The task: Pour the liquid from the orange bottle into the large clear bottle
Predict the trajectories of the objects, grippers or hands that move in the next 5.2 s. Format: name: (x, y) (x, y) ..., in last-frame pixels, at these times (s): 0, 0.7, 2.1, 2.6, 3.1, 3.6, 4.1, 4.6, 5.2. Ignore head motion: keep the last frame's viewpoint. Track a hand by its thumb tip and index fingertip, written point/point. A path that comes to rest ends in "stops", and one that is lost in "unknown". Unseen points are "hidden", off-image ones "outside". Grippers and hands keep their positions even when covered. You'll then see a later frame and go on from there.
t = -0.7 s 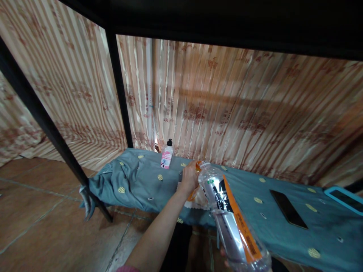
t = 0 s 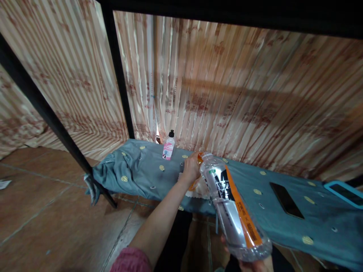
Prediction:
right hand: (255, 255)/(245, 223) (258, 256)/(247, 222) (256, 256)/(245, 225) (255, 255)/(245, 225) (255, 255)/(247, 225) (250, 256)/(245, 232) (255, 254)/(248, 231) (251, 253)/(248, 229) (252, 253)/(242, 225)

